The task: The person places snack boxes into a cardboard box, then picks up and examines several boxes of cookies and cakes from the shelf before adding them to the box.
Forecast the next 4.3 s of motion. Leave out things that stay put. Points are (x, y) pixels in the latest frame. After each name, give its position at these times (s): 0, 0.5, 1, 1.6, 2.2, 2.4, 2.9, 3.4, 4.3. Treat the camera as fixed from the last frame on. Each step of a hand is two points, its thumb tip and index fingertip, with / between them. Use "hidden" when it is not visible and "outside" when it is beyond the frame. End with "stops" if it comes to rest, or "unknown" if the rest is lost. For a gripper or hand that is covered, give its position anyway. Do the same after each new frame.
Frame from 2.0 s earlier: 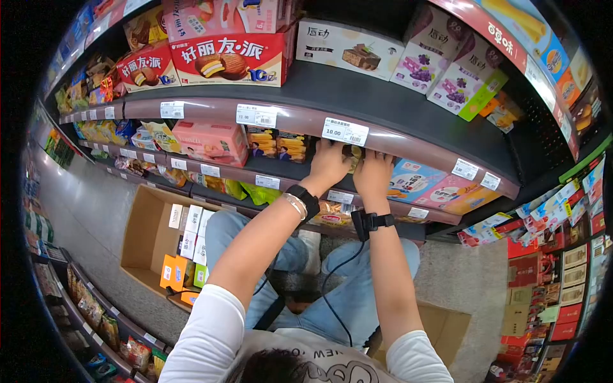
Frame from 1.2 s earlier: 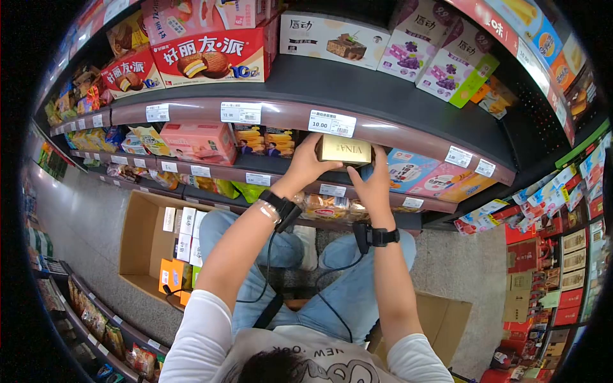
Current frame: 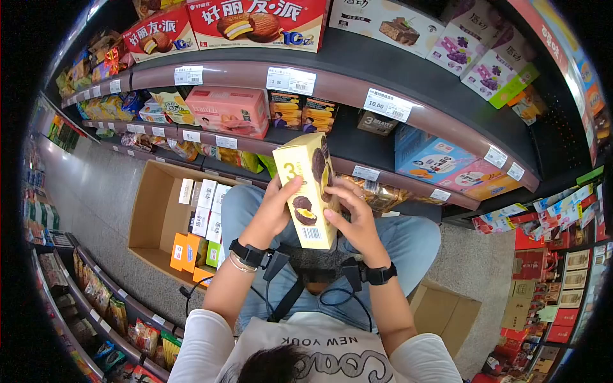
pale yellow VINAT biscuit box: (307, 191) (317, 185) (304, 190) (160, 203) (91, 211) (96, 203) (113, 190) (131, 184) (146, 178)
left hand: (298, 177)/(303, 164) (299, 174)/(292, 159) (288, 178)/(286, 154) (162, 207)/(142, 185) (132, 214)/(118, 205) (137, 206)/(124, 203) (152, 199)/(139, 197) (168, 197)/(157, 196) (178, 197)/(168, 194)
right hand: (323, 215)/(331, 183) (336, 196)/(349, 169) (315, 210)/(324, 181) (193, 217)/(195, 157) (146, 200)/(131, 179) (143, 195)/(138, 181) (152, 189)/(151, 180) (167, 190)/(169, 180) (200, 174)/(205, 170)

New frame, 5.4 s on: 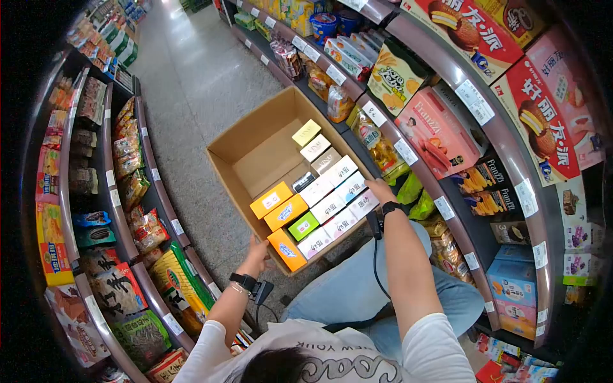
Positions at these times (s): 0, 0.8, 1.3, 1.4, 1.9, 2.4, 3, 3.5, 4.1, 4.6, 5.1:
open cardboard box of snacks: (292, 180) (267, 173) (249, 180) (250, 182) (249, 185) (258, 191) (268, 188) (263, 193) (262, 205) (260, 195) (255, 193)
left hand: (268, 238)/(262, 234) (212, 200)/(216, 199) (265, 222)/(257, 221) (252, 231)/(234, 235) (243, 252)/(235, 250) (230, 263)/(226, 258) (203, 224)/(201, 220) (221, 242)/(192, 251) (233, 253)/(229, 249) (216, 234)/(212, 226) (213, 228)/(206, 220)
right hand: (364, 182)/(371, 183) (331, 180)/(339, 196) (289, 215)/(298, 233) (285, 219)/(292, 235) (282, 209)/(295, 219) (305, 176)/(328, 157) (343, 189)/(349, 188) (336, 226)/(341, 224) (329, 221)/(334, 223) (331, 188)/(347, 166) (326, 183)/(337, 164)

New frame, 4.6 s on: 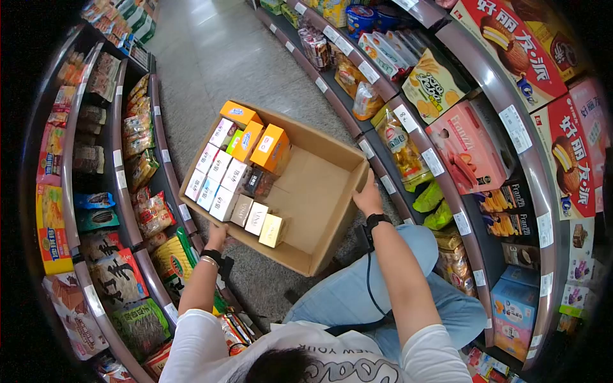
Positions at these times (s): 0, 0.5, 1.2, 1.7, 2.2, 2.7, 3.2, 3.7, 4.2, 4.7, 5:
open cardboard box of snacks: (276, 189) (271, 186) (279, 203) (284, 206) (289, 204) (293, 206) (293, 206) (293, 206) (293, 206) (281, 207) (280, 210)
left hand: (227, 225)/(222, 217) (223, 219)/(216, 209) (233, 242)/(221, 233) (278, 215)/(267, 192) (293, 191)/(288, 172) (288, 193)/(279, 167) (303, 186)/(299, 158) (301, 186)/(292, 164) (296, 192)/(283, 160) (232, 234)/(219, 231) (239, 233)/(226, 234)
right hand: (354, 191)/(372, 170) (349, 185)/(361, 166) (356, 221)/(358, 216) (345, 203)/(351, 197) (341, 190)/(346, 186) (329, 188)/(330, 185) (329, 192)/(331, 189) (330, 195)/(332, 192) (342, 188)/(342, 184) (353, 205)/(352, 202) (353, 209)/(355, 204)

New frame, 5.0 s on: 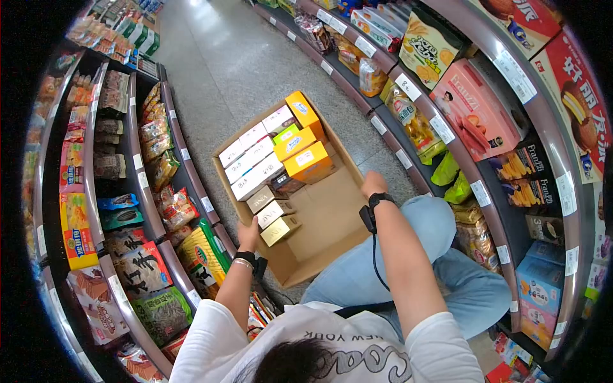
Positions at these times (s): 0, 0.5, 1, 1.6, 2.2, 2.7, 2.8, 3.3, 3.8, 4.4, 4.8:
open cardboard box of snacks: (294, 191) (298, 193) (305, 192) (305, 189) (303, 191) (323, 195) stops
black Franzzi box with yellow cookies: (528, 192) (528, 192) (528, 192) (528, 192) (528, 192) (528, 192) (528, 192) (528, 192) (528, 192) (531, 199) (528, 209)
left hand: (256, 217)/(244, 219) (264, 218)/(249, 218) (297, 198)/(293, 195) (273, 227)/(283, 230) (274, 227)/(281, 226) (276, 221)/(281, 220) (291, 233)/(282, 223) (362, 189)/(358, 173) (531, 220)/(546, 203) (537, 214)/(548, 195) (531, 231)/(550, 206)
right hand: (366, 185)/(368, 180) (376, 187)/(376, 185) (367, 177)/(368, 176) (366, 177)/(365, 175) (366, 176)/(365, 175) (350, 163)/(350, 158) (363, 169)/(362, 163) (499, 245)/(499, 236) (542, 240)/(558, 233) (543, 226)/(555, 220) (538, 245)/(556, 241)

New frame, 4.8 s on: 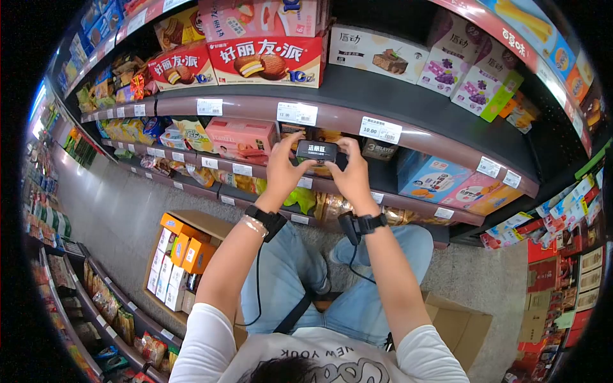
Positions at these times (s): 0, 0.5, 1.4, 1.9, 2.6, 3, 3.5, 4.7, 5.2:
black Franzzi box with yellow cookies: (316, 153) (297, 215) (303, 212) (290, 220) (175, 259) (193, 295) (203, 291) (200, 283) (197, 279)
left hand: (311, 164)/(300, 134) (275, 198)/(286, 192) (286, 208)/(283, 193) (271, 211)/(268, 193) (190, 277)/(174, 256) (200, 307)/(188, 295) (205, 299)/(195, 294) (202, 291)/(195, 284) (199, 287)/(192, 281)
right hand: (329, 163)/(340, 142) (315, 203)/(321, 187) (296, 230)/(303, 200) (286, 240)/(288, 208) (186, 279)/(170, 234) (195, 296)/(187, 280) (201, 291)/(202, 286) (207, 287)/(211, 283) (203, 285)/(208, 284)

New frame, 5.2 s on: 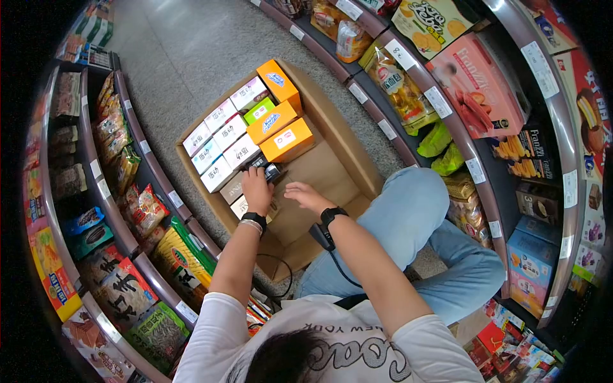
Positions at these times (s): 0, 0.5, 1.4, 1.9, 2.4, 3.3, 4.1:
black Franzzi box with yellow cookies: (272, 172) (276, 175) (301, 206) (323, 232) stops
black Franzzi box with orange cookies: (519, 146) (519, 146) (519, 146) (519, 146) (516, 150) (523, 183) (503, 243)
left hand: (268, 184)/(263, 173) (270, 185)/(265, 170) (300, 193)/(295, 183) (475, 200)/(487, 179) (538, 170)/(544, 149) (533, 225)/(555, 180) (546, 292)/(565, 230)
right hand: (284, 193)/(285, 187) (285, 195)/(286, 188) (282, 205)/(278, 190) (517, 198)/(523, 184) (538, 171)/(544, 168) (539, 230)/(555, 227) (503, 293)/(538, 247)

